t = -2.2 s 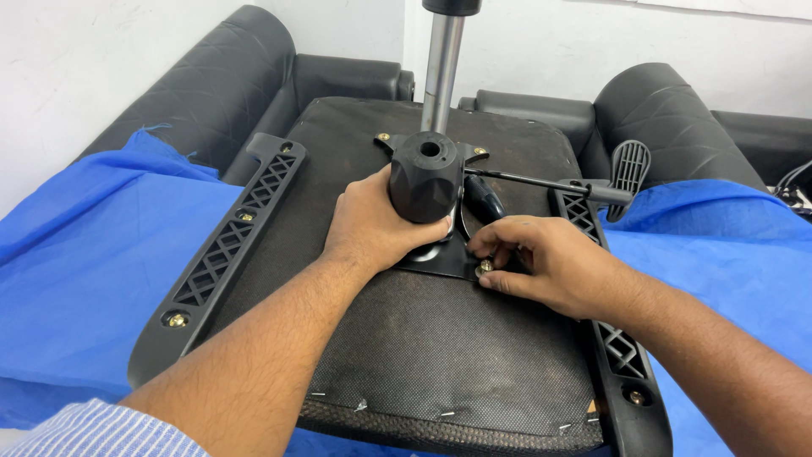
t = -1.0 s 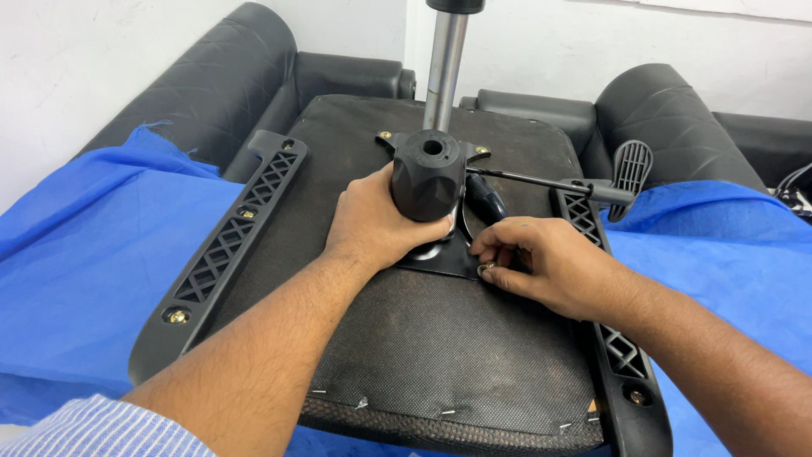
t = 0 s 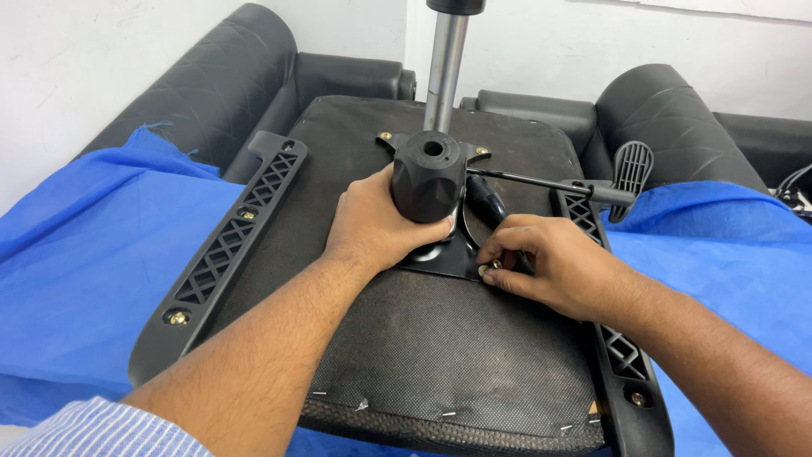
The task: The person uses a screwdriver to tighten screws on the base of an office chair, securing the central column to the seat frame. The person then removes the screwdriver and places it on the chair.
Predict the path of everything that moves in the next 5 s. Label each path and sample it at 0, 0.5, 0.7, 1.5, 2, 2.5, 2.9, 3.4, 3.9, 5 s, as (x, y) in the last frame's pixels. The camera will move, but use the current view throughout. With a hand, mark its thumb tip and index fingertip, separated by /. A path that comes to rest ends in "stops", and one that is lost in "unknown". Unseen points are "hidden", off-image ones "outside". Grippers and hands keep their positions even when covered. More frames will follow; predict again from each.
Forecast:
brass bolt: (495, 264) (495, 264) (495, 265) (494, 263) (498, 262) (526, 249) hidden hidden hidden hidden
left hand: (454, 224)/(425, 193) (454, 222)/(424, 193) (453, 223)/(423, 194) (453, 223)/(424, 192) (453, 224)/(423, 195) (454, 223)/(423, 191) (453, 223)/(422, 194) (453, 225)/(423, 194) (452, 225)/(424, 194) (468, 238)/(413, 162)
right hand: (488, 283)/(480, 262) (486, 278)/(477, 249) (488, 277)/(478, 254) (488, 280)/(476, 248) (496, 277)/(480, 255) (516, 222)/(503, 230) (495, 285)/(479, 265) (493, 257)/(491, 249) (475, 273)/(475, 259) (502, 228)/(495, 223)

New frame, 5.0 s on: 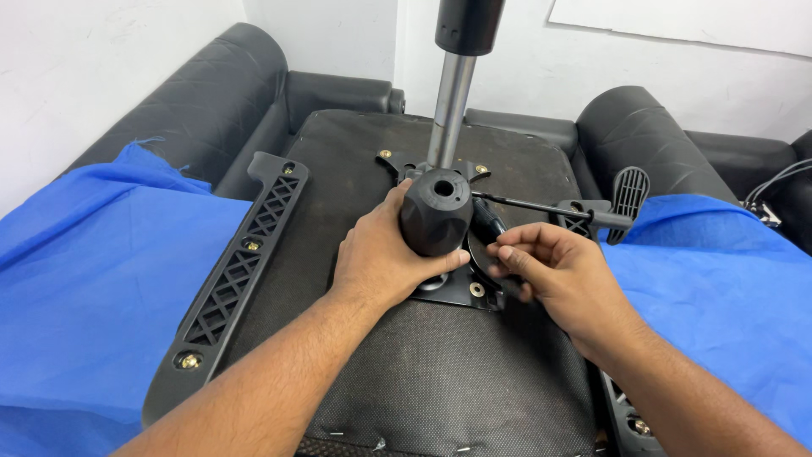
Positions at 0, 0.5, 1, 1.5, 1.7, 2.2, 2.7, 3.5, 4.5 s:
brass bolt: hidden hidden hidden (492, 271) (493, 272) (493, 271) (486, 204) (392, 166) (371, 162)
small metal washer: (477, 289) (477, 289) (479, 295) hidden hidden hidden hidden (383, 163) (368, 161)
left hand: (474, 263)/(417, 186) (442, 258)/(376, 194) (485, 310)/(474, 281) (474, 302)/(461, 294) (472, 303)/(462, 296) (465, 316)/(455, 307) (452, 252)/(441, 237) (387, 166)/(376, 160) (370, 165)/(373, 165)
right hand: (506, 252)/(498, 246) (507, 255)/(489, 246) (502, 267)/(497, 257) (500, 278)/(492, 264) (500, 278)/(491, 265) (499, 277)/(490, 266) (490, 216)/(485, 201) (403, 174)/(406, 162) (375, 164)/(381, 161)

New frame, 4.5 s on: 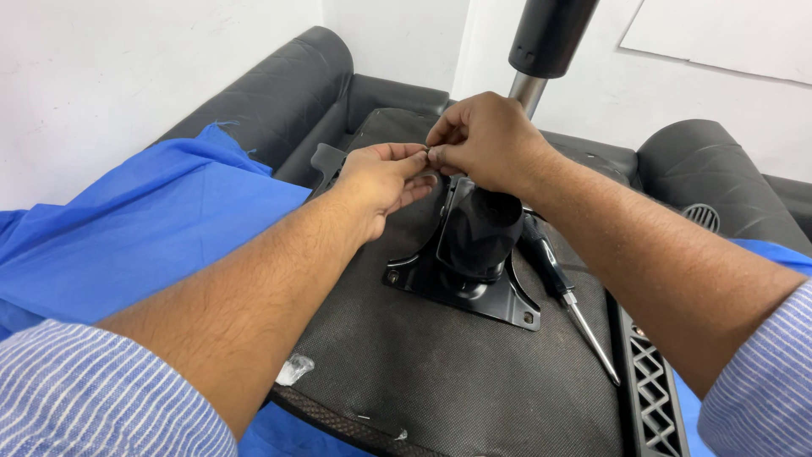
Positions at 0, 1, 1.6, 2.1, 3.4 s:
brass bolt: (428, 151) (327, 176) (250, 217) (256, 272) hidden
small metal washer: (424, 151) (326, 177) (253, 219) (261, 275) hidden
left hand: (426, 153)/(428, 155) (318, 168)/(328, 176) (246, 211)/(252, 222) (253, 271)/(258, 277) (275, 229)/(284, 242)
right hand: (432, 152)/(437, 150) (322, 173)/(332, 171) (254, 214)/(257, 211) (256, 235)/(289, 239) (268, 206)/(277, 205)

